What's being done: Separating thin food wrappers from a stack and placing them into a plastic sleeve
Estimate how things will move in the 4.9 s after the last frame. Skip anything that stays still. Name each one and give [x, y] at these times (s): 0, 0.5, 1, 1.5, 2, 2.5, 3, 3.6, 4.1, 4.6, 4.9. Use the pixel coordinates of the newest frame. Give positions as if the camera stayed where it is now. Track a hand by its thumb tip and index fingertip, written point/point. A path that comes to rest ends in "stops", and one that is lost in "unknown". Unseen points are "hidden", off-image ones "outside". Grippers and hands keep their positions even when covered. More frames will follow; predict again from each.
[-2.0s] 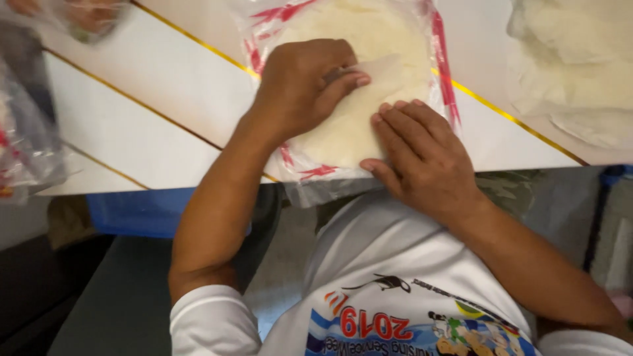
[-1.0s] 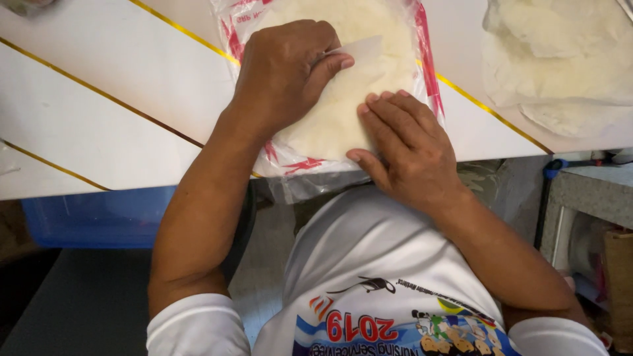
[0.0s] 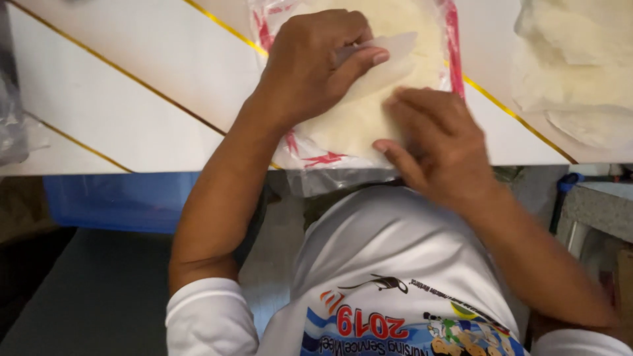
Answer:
thin round pale food wrapper: [381, 53] [339, 61] [332, 71] [328, 67] [329, 69] [332, 73] [334, 72] [333, 70] [332, 67] [332, 67] [333, 77]
left hand: [384, 50]/[358, 56] [352, 158]/[351, 152] [367, 171]/[353, 144] [368, 167]/[353, 144] [371, 168]/[353, 136] [371, 169]/[352, 138] [373, 167]/[352, 138] stops
right hand: [379, 139]/[393, 101] [336, 112]/[316, 10] [328, 93]/[341, 77] [329, 77]/[348, 69] [332, 80]/[348, 64] [329, 91]/[344, 82] [329, 85]/[347, 75] [333, 76]/[354, 65] [334, 68]/[355, 65] [337, 64]/[356, 62] [332, 103]/[344, 70]

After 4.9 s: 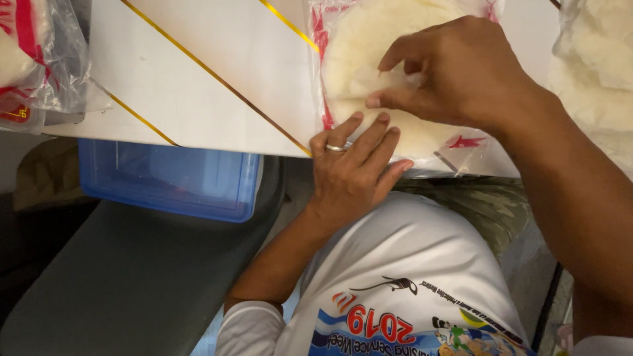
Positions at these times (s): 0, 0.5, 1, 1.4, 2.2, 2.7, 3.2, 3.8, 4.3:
thin round pale food wrapper: [381, 75] [379, 65] [381, 60] [384, 59] [380, 70] [375, 63] [382, 58] [387, 56] [390, 54]
left hand: [413, 159]/[395, 131] [412, 158]/[394, 133] [412, 158]/[395, 132] [412, 159]/[395, 131] [412, 158]/[395, 133] [412, 158]/[395, 133] [412, 159]/[396, 131] [414, 157]/[387, 111] [417, 162]/[386, 112]
right hand: [377, 98]/[392, 69] [380, 76]/[397, 70] [384, 66]/[407, 67] [389, 61]/[417, 64] [367, 98]/[369, 55] [372, 73]/[387, 67] [378, 63]/[400, 61] [383, 60]/[402, 58] [390, 55]/[411, 52]

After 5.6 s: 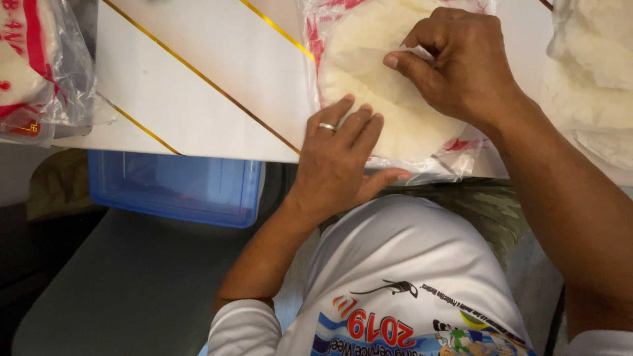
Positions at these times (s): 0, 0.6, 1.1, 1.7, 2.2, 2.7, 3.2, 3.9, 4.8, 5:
left hand: [412, 176]/[380, 117] [397, 150]/[361, 94] [395, 146]/[377, 95] stops
right hand: [388, 56]/[408, 57] [373, 67]/[389, 45] [373, 59]/[396, 58] [381, 54]/[413, 64] [387, 50]/[422, 65] [392, 46]/[426, 62] [396, 43]/[445, 65] [400, 40]/[442, 64] [398, 40]/[445, 63] [392, 61]/[415, 55]

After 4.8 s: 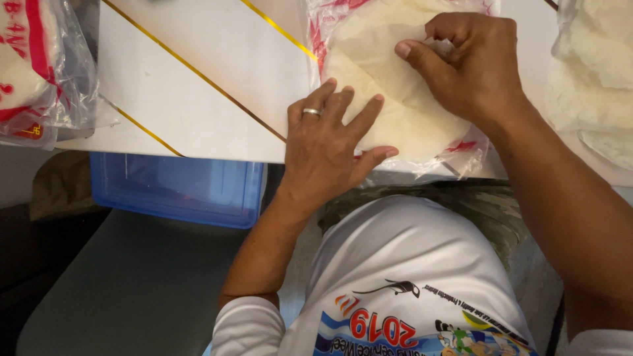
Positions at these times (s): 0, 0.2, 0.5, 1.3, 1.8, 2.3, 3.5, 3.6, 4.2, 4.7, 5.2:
thin round pale food wrapper: [394, 54] [394, 55] [402, 60] stops
left hand: [399, 149]/[378, 98] [399, 148]/[378, 97] [400, 148]/[379, 97] [397, 147]/[390, 106] stops
right hand: [402, 41]/[449, 64] [396, 62]/[419, 56] [409, 66]/[421, 63] [409, 49]/[447, 69] [408, 62]/[422, 67] [406, 54]/[434, 66] [411, 50]/[431, 58] [410, 52]/[429, 58] [402, 44]/[427, 60] [413, 39]/[432, 55] [418, 38]/[439, 58]

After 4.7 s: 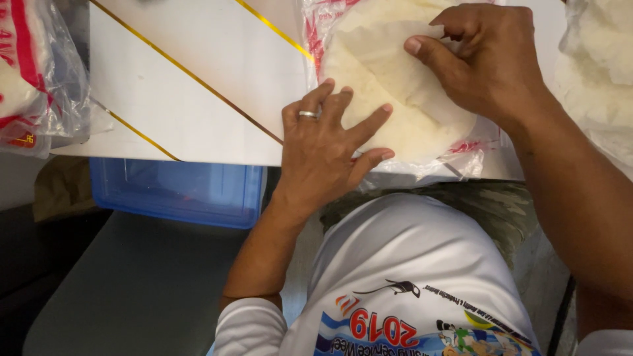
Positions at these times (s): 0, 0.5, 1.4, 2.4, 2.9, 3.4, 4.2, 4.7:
thin round pale food wrapper: [403, 57] [404, 57] [405, 57] [413, 58] stops
right hand: [412, 38]/[432, 54] [418, 37]/[439, 57] [426, 38]/[453, 62] [437, 43]/[449, 62] [439, 42]/[445, 56] [439, 40]/[449, 59] [439, 40]/[449, 62] [436, 42]/[446, 57]

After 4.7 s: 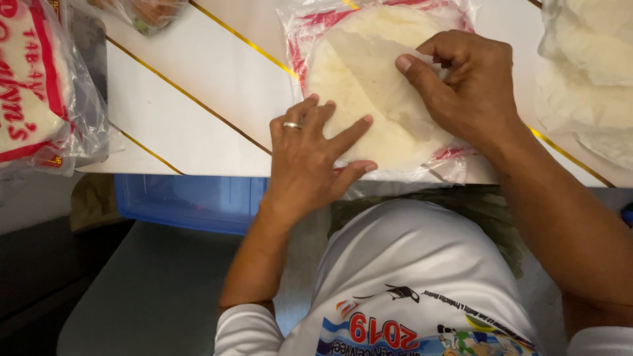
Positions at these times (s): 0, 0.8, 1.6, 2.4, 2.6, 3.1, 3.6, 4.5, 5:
thin round pale food wrapper: [389, 71] [409, 94] [393, 107] [408, 93] [404, 87] [402, 77] [399, 73] [424, 61] [416, 60]
left hand: [377, 163]/[367, 119] [390, 97]/[398, 46] [377, 112]/[367, 121] [402, 89]/[390, 98] [385, 80]/[375, 94] [375, 79]/[363, 91] [374, 72]/[361, 87] [410, 51]/[396, 65] [403, 49]/[390, 63]
right hand: [404, 56]/[416, 70] [412, 133]/[436, 57] [412, 133]/[447, 107] [403, 134]/[411, 129] [403, 130]/[411, 126] [407, 124]/[416, 121] [407, 125]/[415, 121] [415, 120]/[421, 113] [411, 121]/[417, 114]

